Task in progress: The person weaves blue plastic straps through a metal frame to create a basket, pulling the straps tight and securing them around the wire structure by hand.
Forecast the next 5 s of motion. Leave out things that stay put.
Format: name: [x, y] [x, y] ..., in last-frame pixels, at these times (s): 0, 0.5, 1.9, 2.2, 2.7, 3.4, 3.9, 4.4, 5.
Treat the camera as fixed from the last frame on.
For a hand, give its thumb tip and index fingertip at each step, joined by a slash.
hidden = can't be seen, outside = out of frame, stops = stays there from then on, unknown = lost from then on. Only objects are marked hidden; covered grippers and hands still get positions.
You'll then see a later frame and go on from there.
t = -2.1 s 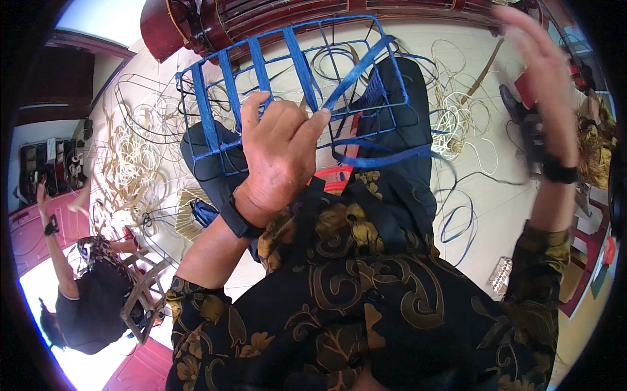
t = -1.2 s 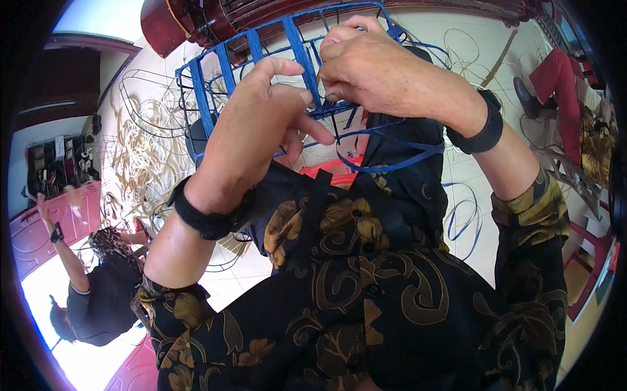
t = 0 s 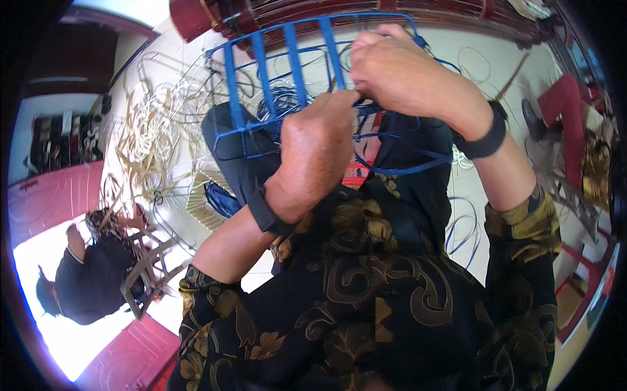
wire basket frame with blue weaving: [313, 80] [324, 79] [329, 82] [328, 83] [331, 81] [331, 87] [328, 91] [323, 92] [325, 97]
long blue plastic strap: [392, 168] [373, 109] [372, 125] [372, 125] [391, 146] [454, 163] [409, 167] [405, 143] [436, 167]
left hand: [348, 112]/[356, 98] [346, 111]/[351, 111] [341, 116]/[351, 104] [343, 117]/[351, 110] [348, 128]/[355, 107] [357, 124]/[367, 113] [350, 132]/[364, 120] [349, 134]/[365, 124] [351, 134]/[361, 127]
right hand: [365, 87]/[368, 87] [399, 113]/[395, 107] [381, 139]/[375, 155] [383, 138]/[376, 158] [399, 192]/[410, 185] [556, 270]/[557, 270] [479, 187]/[477, 183] [420, 166]/[406, 156] unknown

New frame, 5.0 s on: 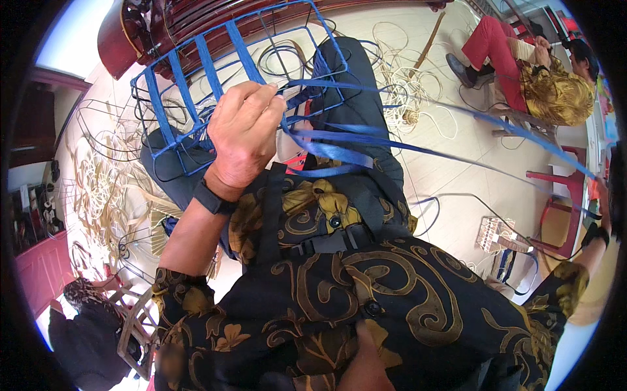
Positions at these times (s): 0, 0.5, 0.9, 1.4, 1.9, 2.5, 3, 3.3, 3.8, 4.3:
wire basket frame with blue weaving: [240, 83] [240, 86] [239, 87] [243, 86] [250, 88] [256, 85] [252, 87] [259, 87] [256, 85] [246, 90]
long blue plastic strap: [377, 139] [334, 165] [343, 136] [351, 182] [337, 168] [349, 199] [340, 160] [352, 161] [373, 147] [347, 185]
right hand: [596, 181]/[595, 175] [374, 128]/[370, 121] [391, 156]/[391, 155] [566, 200]/[568, 199] [361, 178]/[358, 167] [550, 191]/[553, 188] [370, 166]/[369, 167] [379, 169]/[377, 154] [510, 182]/[509, 184] [538, 179]/[539, 175]

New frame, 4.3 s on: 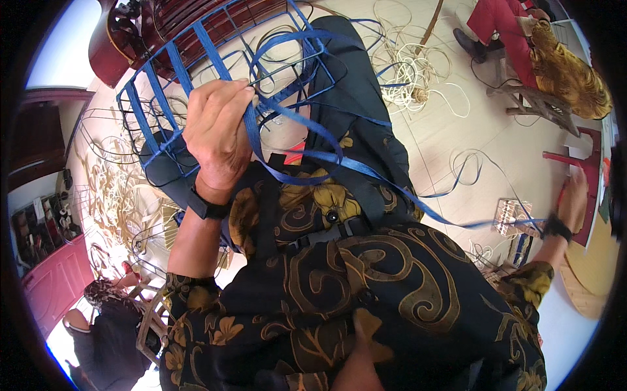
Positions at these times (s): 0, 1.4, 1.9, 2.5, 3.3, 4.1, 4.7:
long blue plastic strap: [358, 168] [286, 144] [403, 134] [337, 124] [380, 125] [353, 115] [346, 120]
left hand: [246, 100]/[251, 88] [245, 97]/[253, 83] [257, 94]/[256, 83] [253, 106]/[259, 93] [245, 110]/[248, 95] [256, 106]/[258, 92] [258, 101]/[261, 89]
right hand: [556, 167]/[557, 162] [325, 196]/[307, 166] [603, 207]/[592, 190] [437, 105]/[430, 94] [561, 217]/[562, 216] [439, 124]/[426, 120] [490, 128]/[479, 118]

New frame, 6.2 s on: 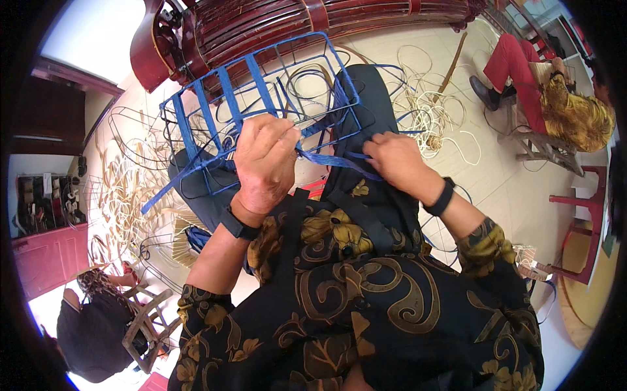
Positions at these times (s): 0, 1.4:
long blue plastic strap: [338, 161] [313, 137]
left hand: [293, 142]/[296, 130] [282, 137]/[281, 125]
right hand: [374, 162]/[376, 152] [344, 160]/[341, 150]

